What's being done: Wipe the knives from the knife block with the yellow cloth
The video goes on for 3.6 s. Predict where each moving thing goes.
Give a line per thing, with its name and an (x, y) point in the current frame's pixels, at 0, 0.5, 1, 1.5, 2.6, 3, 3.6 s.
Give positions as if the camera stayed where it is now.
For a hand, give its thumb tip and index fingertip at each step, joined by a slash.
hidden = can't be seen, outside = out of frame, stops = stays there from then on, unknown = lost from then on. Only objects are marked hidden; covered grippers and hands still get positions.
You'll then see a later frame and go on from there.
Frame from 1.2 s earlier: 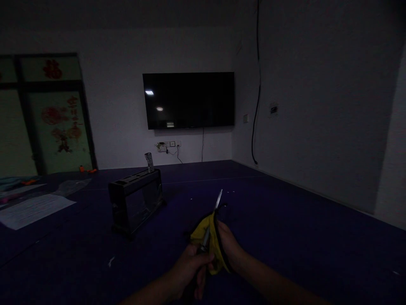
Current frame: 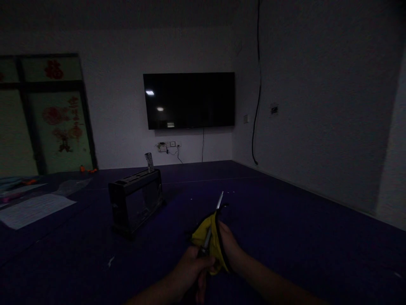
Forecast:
yellow cloth with dark trim: (211, 241) (213, 238) (213, 240) (214, 238) (215, 238) (215, 239) (219, 234)
left hand: (214, 256)/(213, 265) (214, 260)/(209, 266) (215, 259)/(213, 263) (215, 260)/(211, 268) (218, 261)/(212, 270) (218, 261)/(213, 271) (217, 266)/(212, 273)
right hand: (212, 218)/(205, 223) (216, 215)/(209, 218) (213, 219)/(205, 222) (216, 213)/(211, 217) (218, 213)/(211, 217) (218, 213)/(212, 219) (224, 207)/(219, 211)

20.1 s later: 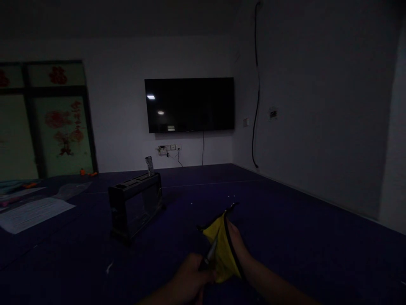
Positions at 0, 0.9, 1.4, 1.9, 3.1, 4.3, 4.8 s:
yellow cloth with dark trim: hidden (227, 243) (224, 245) (221, 246) (212, 253) (209, 249) (208, 251)
left hand: (218, 274)/(212, 281) (219, 277)/(212, 282) (219, 277)/(211, 281) (218, 276)/(211, 279) (217, 272)/(215, 277) (216, 272)/(216, 277) (217, 270)/(218, 274)

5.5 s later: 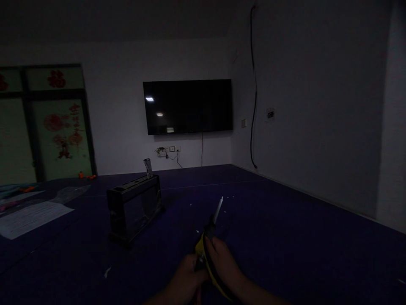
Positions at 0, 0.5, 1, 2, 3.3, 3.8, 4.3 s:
slender knife with dark handle: (208, 239) (208, 239) (208, 239) (203, 234) (99, 172) (84, 174) hidden
yellow cloth with dark trim: (206, 253) (206, 253) (206, 253) (203, 254) (199, 257) stops
left hand: (216, 272)/(217, 275) (216, 271)/(219, 269) (216, 272)/(218, 272) (209, 269)/(209, 274) (83, 179)/(75, 181) (68, 173)/(76, 173) unknown
right hand: (204, 237)/(201, 250) (204, 237)/(202, 251) (204, 236)/(202, 251) (203, 240)/(200, 254) (198, 250)/(199, 263) stops

